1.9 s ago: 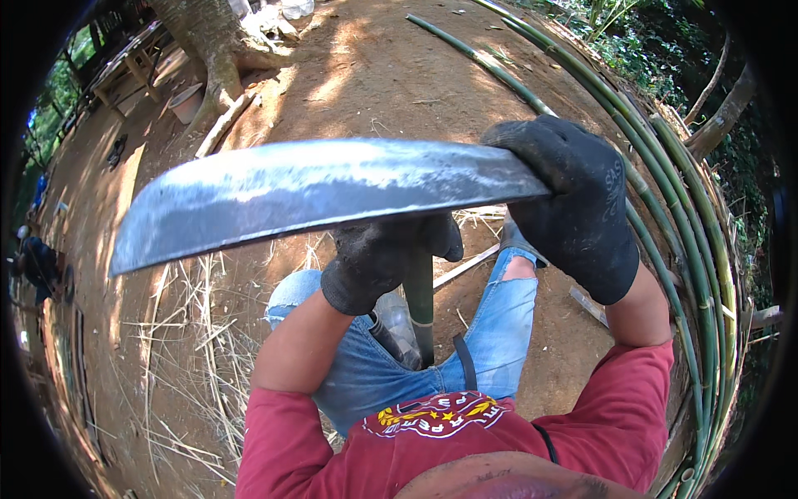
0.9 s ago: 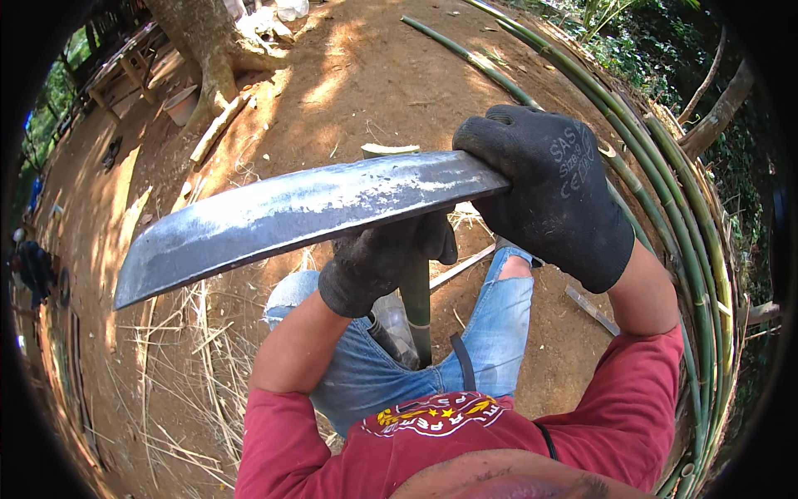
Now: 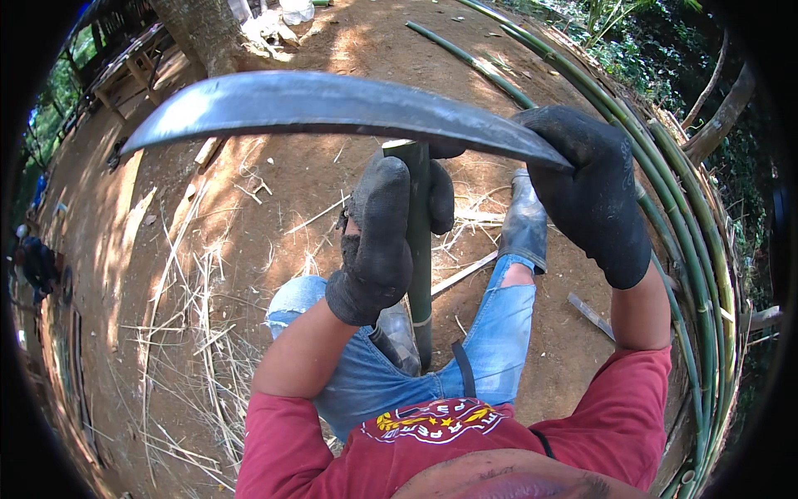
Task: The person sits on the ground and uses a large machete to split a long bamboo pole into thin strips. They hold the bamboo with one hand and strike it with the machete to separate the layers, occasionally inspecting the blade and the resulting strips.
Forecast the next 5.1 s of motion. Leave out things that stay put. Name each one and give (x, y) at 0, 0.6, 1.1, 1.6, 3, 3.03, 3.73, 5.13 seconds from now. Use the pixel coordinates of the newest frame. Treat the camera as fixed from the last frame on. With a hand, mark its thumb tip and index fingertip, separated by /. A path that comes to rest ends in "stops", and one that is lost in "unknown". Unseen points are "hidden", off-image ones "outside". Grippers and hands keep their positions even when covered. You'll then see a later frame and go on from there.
large steel machete: (374, 109) (374, 194) (374, 198) (409, 120) (374, 200) (375, 200) (366, 162) (402, 216)
split green bamboo strip: (419, 256) (418, 267) (418, 306) (429, 268) (419, 322) (420, 321) (411, 284) (432, 313)
left hand: (386, 162)/(450, 153) (389, 188)/(429, 176) (397, 186)/(432, 184) (403, 169)/(453, 171) (414, 201)/(433, 185) (411, 199)/(433, 187) (386, 163)/(424, 171) (426, 204)/(458, 210)
right hand: (526, 149)/(521, 128) (492, 170)/(486, 135) (491, 150)/(488, 124) (547, 144)/(548, 127) (492, 183)/(485, 146) (492, 185)/(485, 147) (478, 120)/(487, 103) (505, 173)/(502, 141)

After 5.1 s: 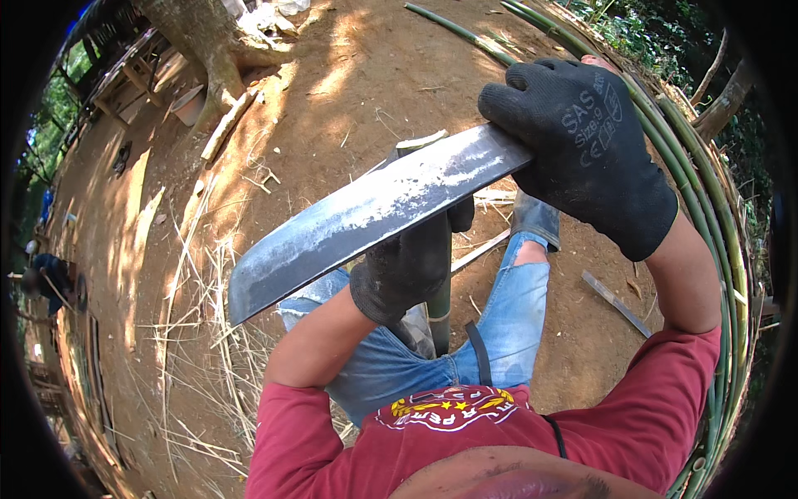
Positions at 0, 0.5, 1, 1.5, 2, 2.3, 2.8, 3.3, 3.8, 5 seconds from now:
large steel machete: (405, 195) (541, 34) (395, 194) (395, 193) (579, 46) (417, 152) (407, 198) (409, 138) (410, 203) (418, 183)
split green bamboo strip: (439, 293) (445, 251) (442, 265) (446, 269) (447, 255) (457, 260) (452, 266) (448, 264) (451, 270) (448, 312)
left hand: (427, 179)/(462, 186) (419, 150)/(471, 158) (441, 201)/(471, 179) (419, 198)/(461, 191) (429, 156)/(471, 172) (438, 178)/(481, 178) (425, 211)/(478, 197) (422, 192)/(479, 215) (421, 183)/(465, 170) (446, 176)/(473, 170)
right hand: (510, 146)/(504, 111) (575, 72)/(575, 68) (511, 182)/(522, 158) (508, 179)/(521, 160) (596, 83)/(596, 85) (551, 159)/(555, 140) (523, 184)/(527, 158) (526, 121)/(534, 109) (519, 178)/(530, 160) (532, 175)/(535, 145)

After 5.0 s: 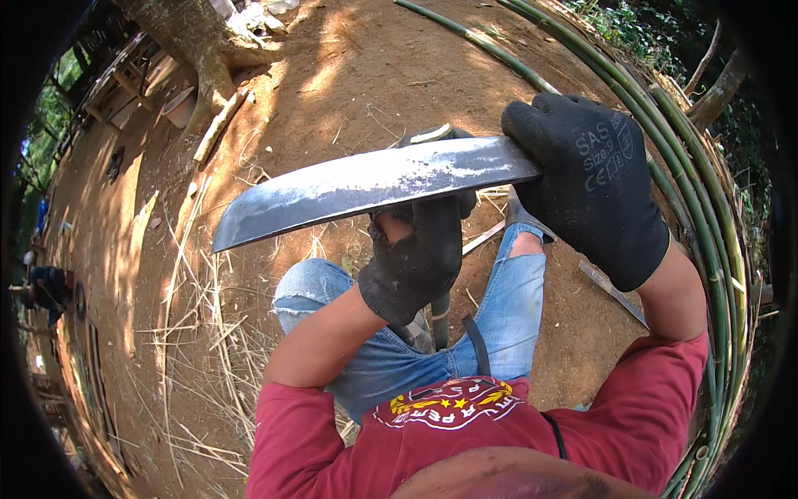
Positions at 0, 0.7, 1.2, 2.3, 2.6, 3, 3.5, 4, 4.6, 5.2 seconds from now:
large steel machete: (405, 175) (435, 122) (408, 187) (605, 38) (451, 163) (427, 193) (425, 190) (408, 186) (421, 213) (412, 198)
split green bamboo strip: (440, 303) (444, 291) (445, 295) (445, 298) (449, 301) (450, 301) (452, 310) (460, 294) (455, 274) (449, 306)
left hand: (432, 166)/(460, 160) (433, 157)/(467, 143) (404, 172)/(456, 166) (458, 167)/(485, 168) (444, 179)/(477, 178) (426, 177)/(469, 181) (457, 188)/(480, 188) (452, 178)/(470, 165) (433, 202)/(456, 184) (426, 185)/(467, 193)
right hand: (520, 163)/(521, 133) (567, 136)/(570, 120) (518, 174)/(529, 152) (632, 69)/(636, 67) (568, 161)/(575, 142) (532, 185)/(533, 156) (535, 177)/(541, 153) (503, 139)/(502, 111) (531, 190)/(532, 157) (517, 188)/(518, 156)

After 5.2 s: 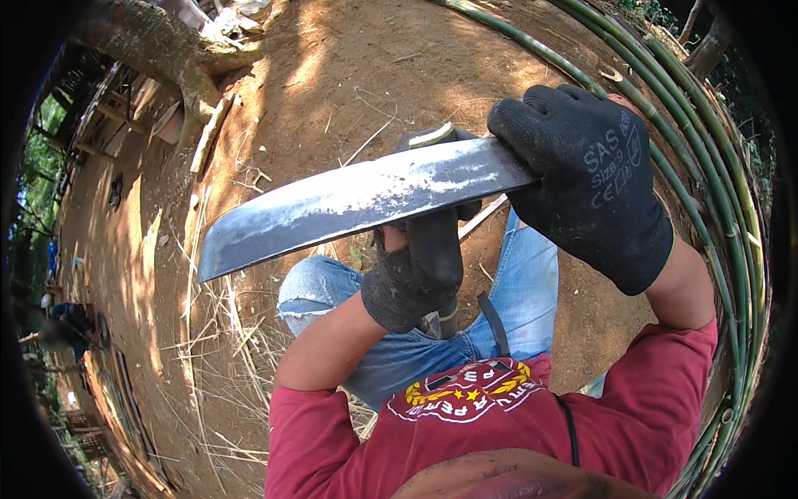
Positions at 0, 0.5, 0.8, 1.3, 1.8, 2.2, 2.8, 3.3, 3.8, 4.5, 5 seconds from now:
large steel machete: (393, 188) (384, 195) (385, 191) (382, 188) (372, 178) (430, 29) (378, 192) (376, 186) (559, 33) (546, 39) (474, 212)
split green bamboo strip: (448, 303) (448, 311) (449, 308) (447, 314) (447, 299) (449, 246) (446, 261) (445, 262) (439, 243) (421, 231) (403, 222)
left hand: (405, 173)/(457, 173) (421, 197)/(447, 174) (408, 202)/(446, 166) (417, 180)/(443, 157) (433, 169)/(443, 146) (411, 152)/(465, 143) (409, 191)/(460, 171) (395, 183)/(457, 183) (406, 156)/(459, 163) (421, 123)/(416, 89) (334, 96)/(387, 120)
right hand: (512, 162)/(507, 125) (502, 162)/(503, 135) (504, 158)/(503, 130) (499, 154)/(493, 115) (489, 104)/(483, 75) (573, 82)/(577, 70) (497, 169)/(494, 129) (492, 164)/(499, 130) (611, 81)/(615, 77) (555, 118)/(542, 117) (466, 222)/(460, 228)

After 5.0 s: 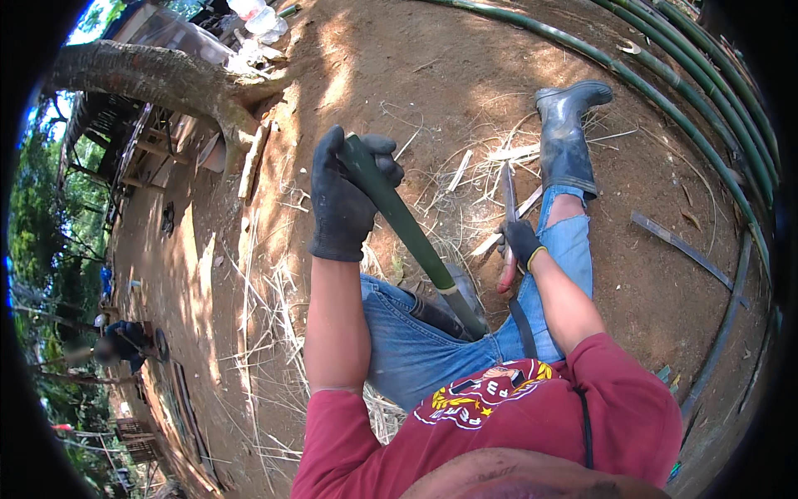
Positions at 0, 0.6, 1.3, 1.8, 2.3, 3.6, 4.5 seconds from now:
large steel machete: (510, 212) (490, 210) (492, 210) (493, 216) (498, 196) (359, 201) (382, 30)
split green bamboo strip: (411, 235) (422, 240) (377, 259) (391, 245) (397, 248) (411, 250) (402, 255)
left hand: (332, 128)/(385, 141) (390, 164)/(397, 143) (245, 170)/(335, 213) (278, 170)/(351, 148) (312, 169)/(359, 179) (357, 208)/(390, 164) (363, 181)/(409, 183)
right hand: (503, 223)/(498, 230) (491, 221)/(491, 224) (488, 225)/(489, 226) (498, 238)/(513, 213) (501, 205)/(494, 211) (446, 221)/(419, 121) (448, 50)/(476, 79)

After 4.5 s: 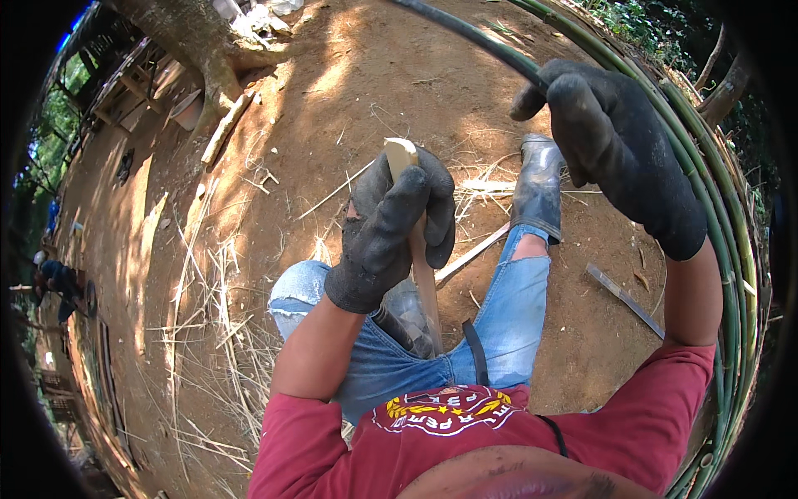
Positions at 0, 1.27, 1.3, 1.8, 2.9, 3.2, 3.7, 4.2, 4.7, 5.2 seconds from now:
large steel machete: (480, 40) (448, 33) (413, 61) (371, 201) (358, 210) (358, 222) (520, 60) (342, 236) (329, 241) (425, 50)
split green bamboo strip: (420, 256) (429, 268) (425, 269) (428, 285) (434, 289) (429, 280) (410, 269) (405, 290) (405, 293) (373, 279)
left hand: (406, 171)/(439, 187) (429, 175)/(432, 169) (423, 175)/(429, 168) (422, 230)/(410, 188) (420, 233)/(405, 194) (413, 221)/(424, 197) (405, 194)/(425, 193) (379, 217)/(403, 188) (391, 203)/(412, 162) (353, 219)/(389, 235)
right hand: (549, 87)/(530, 114) (539, 110)/(546, 104) (524, 131)/(536, 124) (449, 251)/(475, 181) (446, 253)/(463, 178) (452, 238)/(449, 161) (568, 85)/(550, 136) (448, 278)/(442, 164) (424, 277)/(422, 175) (483, 82)/(505, 89)

